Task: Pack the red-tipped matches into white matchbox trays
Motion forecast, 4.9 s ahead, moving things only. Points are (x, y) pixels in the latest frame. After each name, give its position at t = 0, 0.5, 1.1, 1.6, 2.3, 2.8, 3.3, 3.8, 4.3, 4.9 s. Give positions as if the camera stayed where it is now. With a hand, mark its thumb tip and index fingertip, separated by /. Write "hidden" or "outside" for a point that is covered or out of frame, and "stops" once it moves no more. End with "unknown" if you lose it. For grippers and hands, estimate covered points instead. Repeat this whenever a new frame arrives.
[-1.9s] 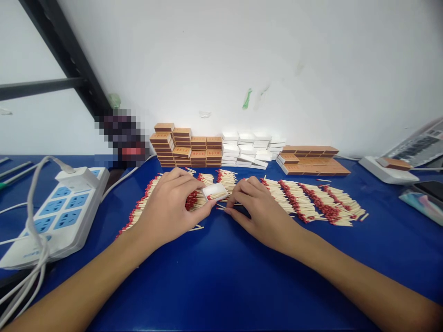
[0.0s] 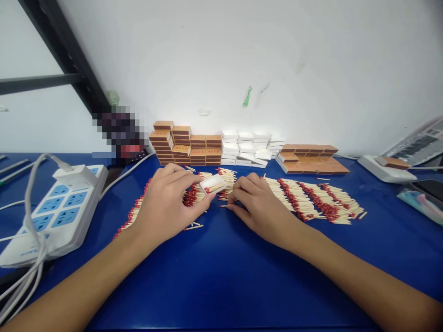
white matchbox tray: (213, 185) (214, 185) (214, 187) (222, 200) (213, 186) (213, 188) (223, 203) (214, 188) stops
small bunch of red-tipped matches: (227, 206) (225, 204) (226, 205) (228, 196) hidden hidden hidden hidden hidden hidden
left hand: (210, 191)/(205, 182) (211, 193)/(205, 184) (211, 194)/(205, 186) (219, 207)/(214, 199) (210, 193)/(203, 182) (210, 194)/(203, 186) (221, 207)/(216, 198) (210, 195)/(205, 187) stops
right hand: (231, 202)/(232, 206) (229, 201)/(226, 201) (231, 201)/(234, 206) (235, 191)/(235, 196) (232, 200)/(232, 203) (235, 198)/(236, 204) (234, 193)/(233, 197) (240, 195)/(243, 201) (236, 197)/(238, 201) (236, 196)/(240, 201)

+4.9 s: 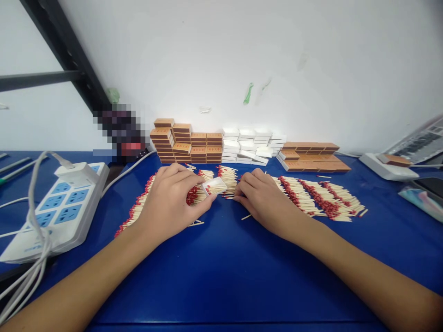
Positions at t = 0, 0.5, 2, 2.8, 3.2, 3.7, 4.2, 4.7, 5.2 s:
white matchbox tray: (215, 186) (219, 195) (215, 186) (218, 189) (213, 183) (214, 184) (214, 185) (213, 185) (226, 203)
small bunch of red-tipped matches: hidden hidden (229, 203) (232, 189) hidden hidden hidden hidden hidden
left hand: (211, 193)/(206, 186) (217, 201)/(212, 193) (211, 191)/(204, 183) (215, 196)/(209, 188) (210, 189)/(203, 182) (211, 190)/(204, 182) (211, 190)/(204, 182) (210, 191)/(204, 183) (223, 209)/(219, 201)
right hand: (236, 193)/(240, 199) (237, 187)/(238, 192) (231, 200)/(234, 204) (238, 189)/(237, 194) (233, 198)/(236, 203) (239, 198)/(238, 202) (239, 200)/(242, 207) (240, 198)/(245, 206) (232, 196)/(233, 199)

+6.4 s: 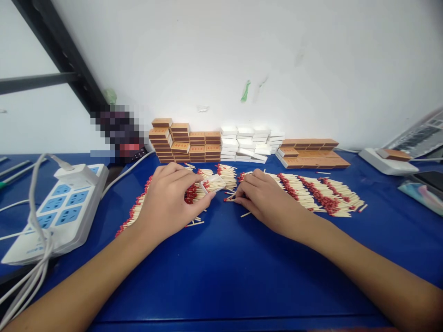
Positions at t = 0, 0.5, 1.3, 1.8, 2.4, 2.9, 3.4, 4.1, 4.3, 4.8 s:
white matchbox tray: (214, 184) (218, 193) (224, 205) (225, 220) (224, 220) (225, 220) (225, 221) (226, 220) (226, 221) (226, 224)
left hand: (211, 190)/(204, 182) (216, 200)/(210, 192) (222, 215)/(218, 203) (221, 229)/(217, 219) (222, 228)/(216, 219) (223, 229)/(217, 219) (222, 229)/(217, 219) (222, 229)/(217, 219) (223, 230)/(217, 219) (222, 235)/(216, 223)
right hand: (236, 196)/(241, 202) (238, 186)/(241, 192) (234, 199)/(234, 201) (232, 219)/(232, 221) (233, 219)/(233, 223) (233, 219)/(233, 223) (229, 220)/(224, 223) (232, 219)/(229, 224) (234, 219)/(232, 223) (234, 199)/(239, 202)

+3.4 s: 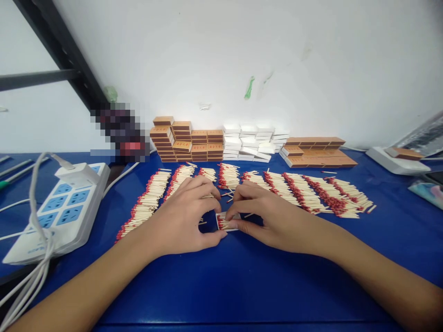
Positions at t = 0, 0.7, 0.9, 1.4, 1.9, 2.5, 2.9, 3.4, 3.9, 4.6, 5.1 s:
small bunch of red-tipped matches: hidden hidden hidden (232, 200) (232, 204) (231, 203) (228, 212) hidden hidden hidden hidden
red-tipped match: hidden hidden hidden hidden hidden hidden hidden hidden hidden (227, 198) (226, 211)
right hand: (233, 220)/(227, 224) (236, 220)/(233, 224) (237, 219)/(235, 224) (237, 199)/(242, 202) (241, 199)/(243, 206) (239, 197)/(245, 205) (237, 206)/(240, 213) (231, 198)/(235, 200) (235, 199)/(240, 204) (233, 196)/(237, 200) (235, 207)/(237, 213)

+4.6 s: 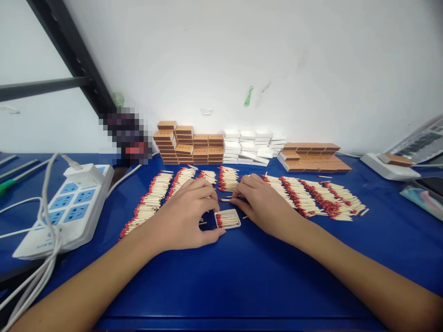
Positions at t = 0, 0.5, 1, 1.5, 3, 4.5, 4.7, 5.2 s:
red-tipped match: (227, 199) (225, 212) hidden hidden hidden hidden hidden hidden
red-tipped match: hidden hidden hidden (227, 197) (227, 211) hidden hidden hidden
red-tipped match: hidden hidden hidden hidden hidden (231, 196) (232, 197) (223, 212)
right hand: (232, 198)/(236, 202) (234, 208)/(236, 214) (233, 202)/(233, 207) (236, 196)/(236, 199) (232, 207)/(238, 212) (237, 193)/(238, 198) (237, 194)/(240, 199) (229, 207)/(231, 213)

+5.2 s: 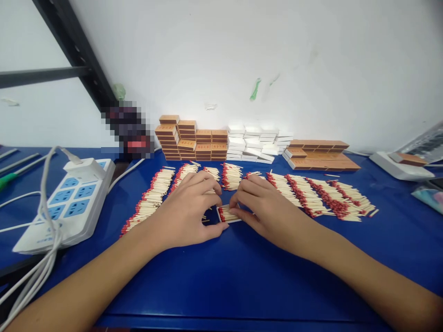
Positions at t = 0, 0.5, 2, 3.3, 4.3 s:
red-tipped match: hidden hidden (232, 193) (234, 202) hidden
right hand: (234, 204)/(236, 211) (241, 192)/(237, 196) (237, 191)/(237, 191) (239, 200)/(243, 205) (243, 197)/(250, 204)

